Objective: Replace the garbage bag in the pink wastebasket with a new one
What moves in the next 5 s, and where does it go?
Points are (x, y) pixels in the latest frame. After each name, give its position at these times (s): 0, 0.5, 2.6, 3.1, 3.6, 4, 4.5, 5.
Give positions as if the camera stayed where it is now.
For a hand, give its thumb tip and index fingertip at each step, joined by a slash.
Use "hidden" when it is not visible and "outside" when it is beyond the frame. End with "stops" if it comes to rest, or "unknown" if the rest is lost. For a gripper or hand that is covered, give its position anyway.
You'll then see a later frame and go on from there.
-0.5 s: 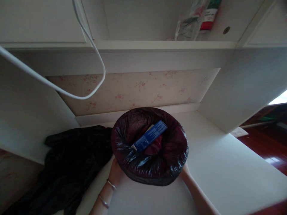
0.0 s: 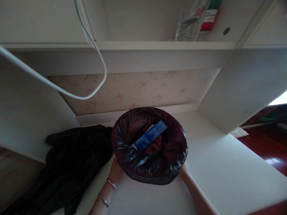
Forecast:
filled black garbage bag: hidden (149, 145) (147, 138) (144, 136) (142, 134) (143, 132) (145, 130) (144, 127)

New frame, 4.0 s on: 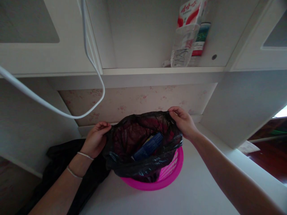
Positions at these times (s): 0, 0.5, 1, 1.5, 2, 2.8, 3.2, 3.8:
filled black garbage bag: (143, 147) (145, 144) (144, 142) (142, 156) (142, 153) (140, 144) (141, 141) (147, 142)
left hand: (113, 126)/(107, 125) (117, 123)/(110, 117) (121, 112)/(115, 108) (81, 144)/(67, 142) (115, 160)/(113, 145) (122, 135)/(118, 129) (103, 131)/(102, 126) (109, 123)/(107, 121)
right hand: (168, 112)/(169, 111) (163, 110)/(165, 108) (155, 105)/(159, 100) (198, 126)/(199, 121) (174, 156)/(164, 135) (156, 157)/(151, 147) (180, 129)/(176, 125) (179, 114)/(176, 114)

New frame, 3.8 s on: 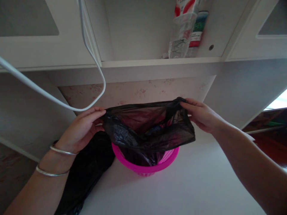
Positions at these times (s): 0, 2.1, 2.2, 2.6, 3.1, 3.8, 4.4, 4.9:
filled black garbage bag: (146, 131) (134, 122) (134, 123) (135, 126) (140, 117) hidden hidden (163, 176)
pink plastic wastebasket: (145, 152) (145, 152) (145, 152) (145, 152) (143, 142) (142, 141) (141, 128) (143, 127)
left hand: (110, 114)/(108, 113) (129, 94)/(134, 102) (129, 94)/(134, 102) (125, 111)/(126, 105) (140, 130)/(136, 116) (121, 124)/(129, 113) (129, 112)/(130, 114) (131, 153)/(139, 135)
right hand: (176, 105)/(174, 105) (135, 115)/(132, 110) (136, 113)/(133, 112) (143, 113)/(139, 116) (146, 98)/(144, 101) unknown

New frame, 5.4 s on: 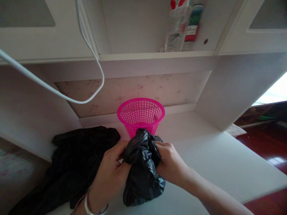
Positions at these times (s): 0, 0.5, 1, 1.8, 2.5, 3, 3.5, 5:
filled black garbage bag: (143, 169) (135, 170) (139, 167) (139, 173) (139, 172) (139, 173) (144, 174) (149, 175)
right hand: (155, 160)/(153, 162) (172, 172)/(161, 154) (195, 139)/(198, 131) (195, 147)/(193, 135) (205, 155)/(192, 137) (212, 143)/(212, 135) (223, 177)/(194, 133) (159, 162)/(161, 160)

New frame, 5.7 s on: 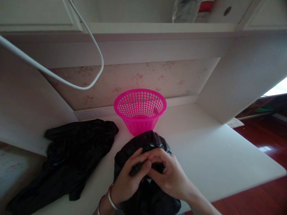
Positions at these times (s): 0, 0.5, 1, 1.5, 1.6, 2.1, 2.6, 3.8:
filled black garbage bag: (147, 173) (149, 175) (152, 179) (153, 179) (152, 177) (147, 172) stops
left hand: (147, 166)/(148, 156) (147, 160)/(154, 154) (145, 173)/(150, 185) (145, 193)/(150, 190) (145, 172)/(148, 175) (144, 166)/(150, 167) (145, 168)/(152, 168) (143, 182)/(152, 176)
right hand: (147, 171)/(145, 160) (150, 154)/(146, 151) (151, 140)/(149, 142) (158, 139)/(158, 150) (161, 139)/(161, 150) (151, 181)/(153, 166) (160, 164)/(156, 167) (158, 151)/(154, 154)

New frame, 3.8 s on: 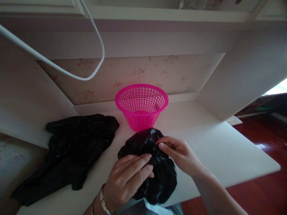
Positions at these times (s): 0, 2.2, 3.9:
filled black garbage bag: (149, 165) (216, 131) (194, 123)
left hand: (145, 173)/(153, 168) (141, 171)/(144, 168) (105, 162)/(107, 160)
right hand: (160, 145)/(155, 147) (233, 110)/(234, 109) (182, 145)/(181, 144)

